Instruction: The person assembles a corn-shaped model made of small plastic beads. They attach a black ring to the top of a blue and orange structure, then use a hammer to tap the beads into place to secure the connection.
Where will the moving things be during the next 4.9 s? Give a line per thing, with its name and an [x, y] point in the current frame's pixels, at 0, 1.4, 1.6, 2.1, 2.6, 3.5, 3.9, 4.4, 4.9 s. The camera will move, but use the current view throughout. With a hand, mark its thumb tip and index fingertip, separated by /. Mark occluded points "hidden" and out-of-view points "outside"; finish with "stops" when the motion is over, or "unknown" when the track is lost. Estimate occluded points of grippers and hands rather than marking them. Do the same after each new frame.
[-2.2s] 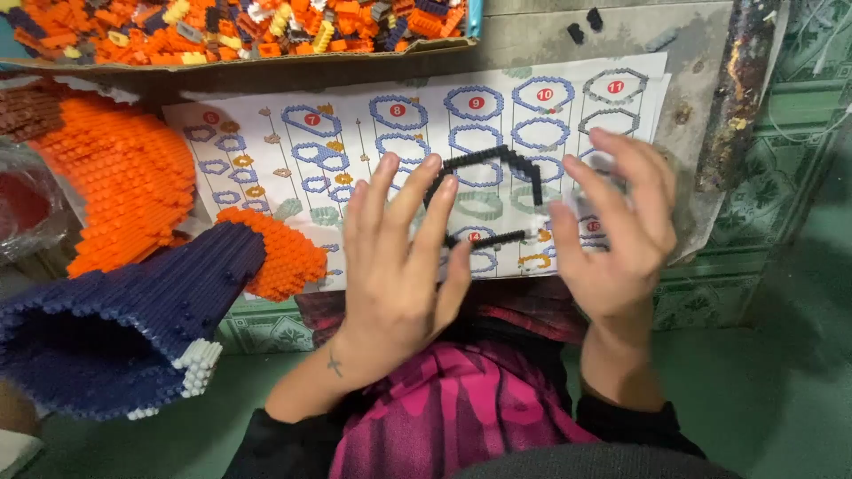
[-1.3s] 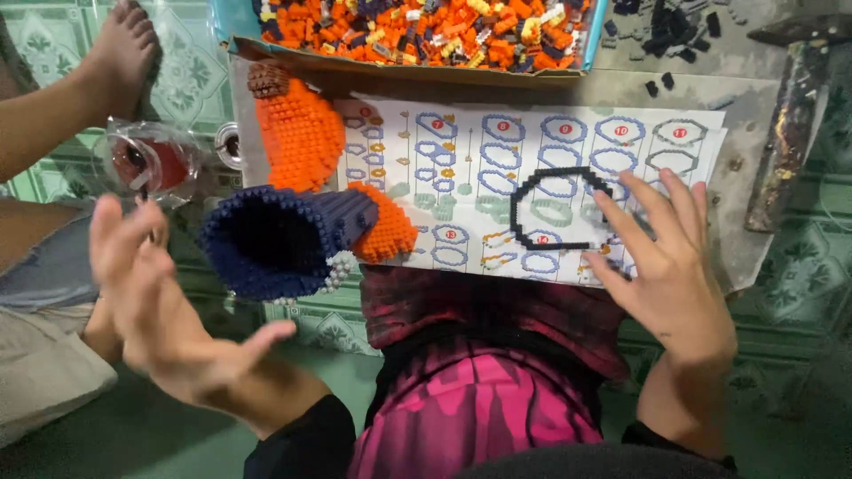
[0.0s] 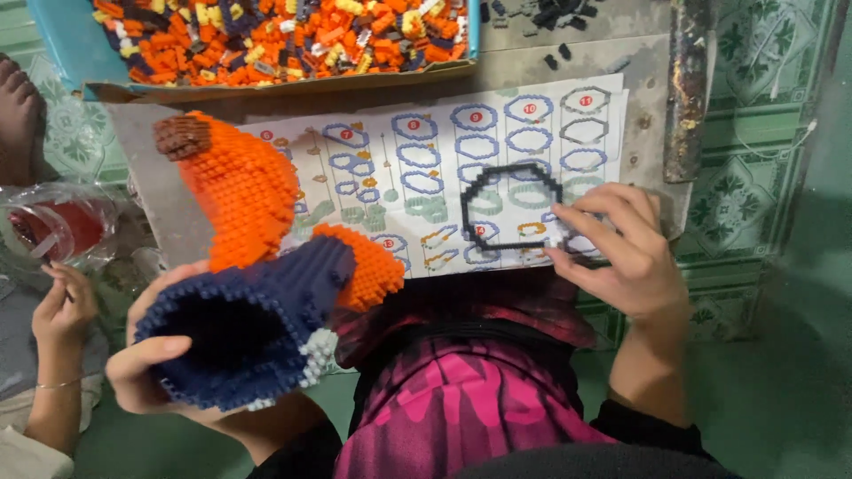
black and white brick ring: [514, 209] [564, 226] [565, 224] [558, 221] [561, 220] [560, 238] [552, 263] [378, 295] [359, 299]
blue and orange brick model: [253, 277] [347, 250] [357, 248] [358, 245] [362, 241] [356, 239] [371, 234] [354, 242] [345, 248]
left hand: [58, 281]/[50, 265] [348, 338]/[298, 307] [369, 317]/[293, 287] [350, 307]/[295, 273] [343, 302]/[299, 268] [377, 310]/[296, 252] [333, 327]/[301, 276] [342, 342]/[293, 278] [342, 350]/[296, 284]
right hand: [553, 250]/[555, 210] [564, 274]/[572, 220] [556, 273]/[559, 213] [542, 273]/[541, 216] [544, 265]/[523, 225] [552, 302]/[526, 262] [528, 330]/[514, 297] [405, 356]/[340, 351] [400, 352]/[328, 347]

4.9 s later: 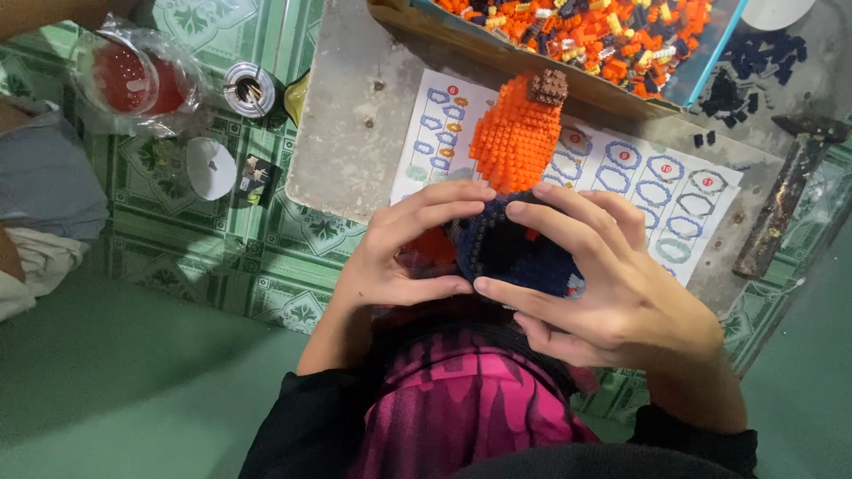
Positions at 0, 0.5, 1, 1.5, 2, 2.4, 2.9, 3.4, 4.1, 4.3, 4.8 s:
blue and orange brick model: [506, 202] [506, 206] [506, 207] [518, 207] [524, 204] stops
left hand: [476, 292]/[483, 212] [475, 293]/[486, 213] [476, 300]/[484, 218] [478, 299]/[483, 217] [480, 298]/[483, 215] [474, 299]/[480, 212] [468, 297]/[477, 210] [468, 296]/[478, 208] [494, 309]/[500, 223] stops
right hand: [526, 312]/[482, 282] [527, 313]/[480, 283] [524, 319]/[482, 287] [541, 319]/[507, 273] [541, 319]/[519, 267] [530, 317]/[514, 263] [528, 323]/[519, 255] [529, 320]/[517, 252] [530, 323]/[574, 196] [527, 321]/[564, 201] [539, 326]/[586, 203]

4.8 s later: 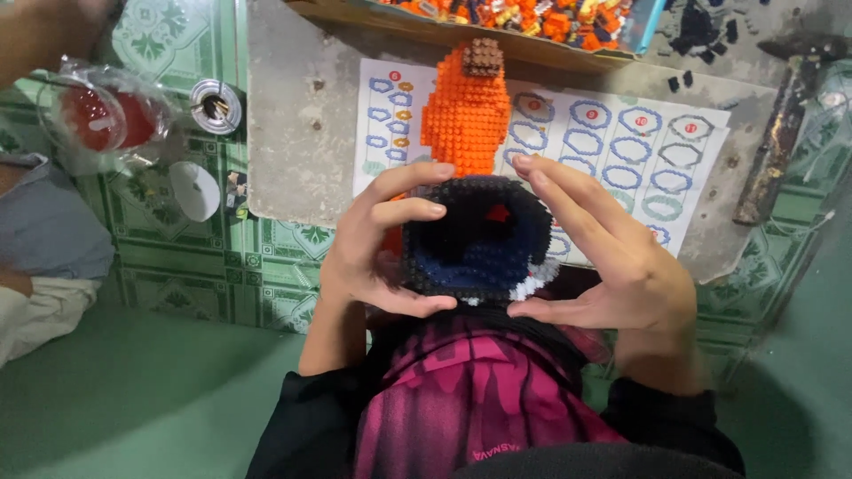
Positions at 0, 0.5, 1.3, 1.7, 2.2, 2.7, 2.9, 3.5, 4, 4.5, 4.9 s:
left hand: [457, 300]/[439, 212] [458, 297]/[434, 207] [469, 294]/[444, 208] [468, 299]/[438, 202] [461, 304]/[444, 201] [466, 298]/[451, 197] [465, 294]/[450, 195] [464, 297]/[450, 198] [469, 308]/[455, 196] [469, 317]/[452, 214] [483, 321]/[455, 241]
right hand: [507, 311]/[526, 180] [528, 293]/[556, 238] [545, 275]/[553, 258] [541, 276]/[546, 274] [540, 279]/[553, 272] [528, 283]/[551, 263] [529, 280]/[561, 259] [527, 289]/[543, 262] [522, 287]/[547, 259] [558, 300]/[587, 259] [766, 237]/[776, 219]

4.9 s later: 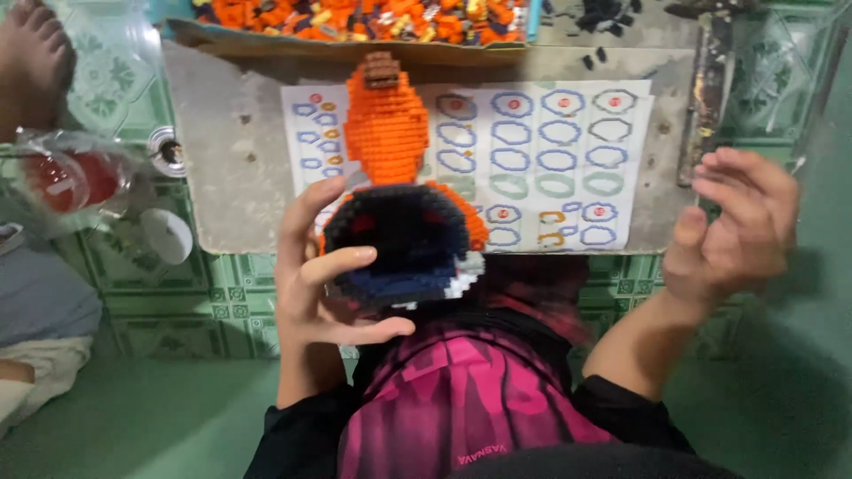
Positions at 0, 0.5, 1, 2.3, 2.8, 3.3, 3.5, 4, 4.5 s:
black and white brick ring: [403, 245] [397, 249] [386, 256] [610, 255] [612, 260] [605, 266] [603, 267] [598, 279] [566, 290]
blue and orange brick model: [395, 197] [409, 200] [415, 196] [445, 182] stops
left hand: [422, 324]/[372, 252] [423, 306]/[380, 250] [413, 310]/[353, 254] [608, 304]/[609, 239] [598, 315]/[604, 250] [597, 318]/[605, 254] [597, 318]/[603, 255] [591, 336]/[600, 285] [560, 351]/[579, 298]
right hand: [687, 199]/[697, 179] [683, 166]/[709, 130] [677, 158]/[707, 119] [681, 228]/[666, 218] [666, 247]/[639, 225] [654, 269]/[636, 234] [655, 271]/[633, 245] [708, 297]/[619, 262] [586, 331]/[600, 259]

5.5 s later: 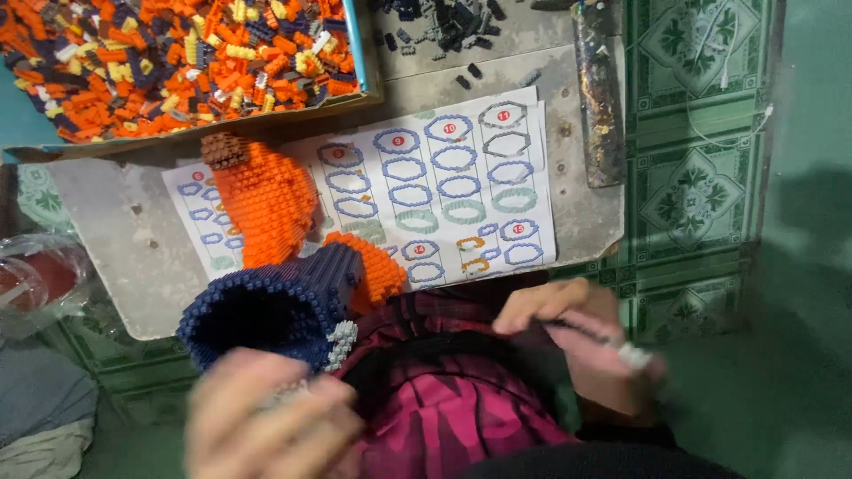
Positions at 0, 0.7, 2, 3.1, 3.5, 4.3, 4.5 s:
black and white brick ring: [592, 335] [732, 275] [728, 273] [307, 351] [300, 335] [312, 329] [315, 330]
blue and orange brick model: [280, 270] [268, 288] [292, 276] [308, 269] stops
left hand: [366, 432]/[357, 413] [340, 361]/[303, 308] [346, 354]/[304, 295] [351, 441]/[235, 328] [326, 392]/[240, 326] [322, 384]/[252, 325] [327, 385]/[255, 328]
right hand: [647, 365]/[544, 316] [738, 328]/[643, 253] [725, 326]/[607, 263] [356, 402]/[341, 286] [338, 379]/[322, 283] [360, 353]/[333, 286] [363, 354]/[340, 284]

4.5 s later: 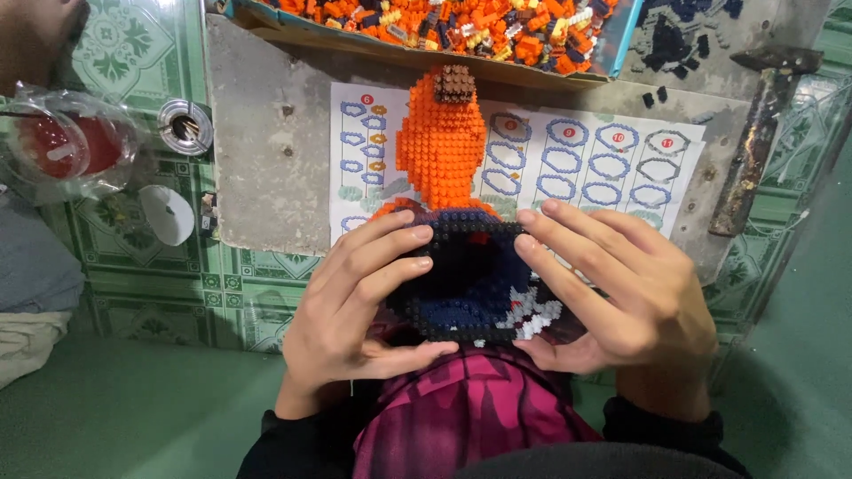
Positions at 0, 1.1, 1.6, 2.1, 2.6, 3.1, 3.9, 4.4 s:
black and white brick ring: [475, 281] [484, 285] [526, 369] [652, 355] [627, 296] [628, 289] [621, 281] [618, 276]
left hand: [458, 338]/[429, 262] [458, 340]/[436, 270] [460, 412]/[457, 353] [630, 431]/[623, 277] [633, 335]/[640, 268] [626, 321]/[631, 262] [609, 309]/[627, 256] [600, 308]/[620, 250]
right hand: [513, 316]/[523, 242] [514, 323]/[534, 251] [584, 403]/[590, 323] [650, 403]/[683, 331] [617, 340]/[667, 284] [623, 330]/[673, 277] [616, 324]/[673, 269] [614, 319]/[672, 264]

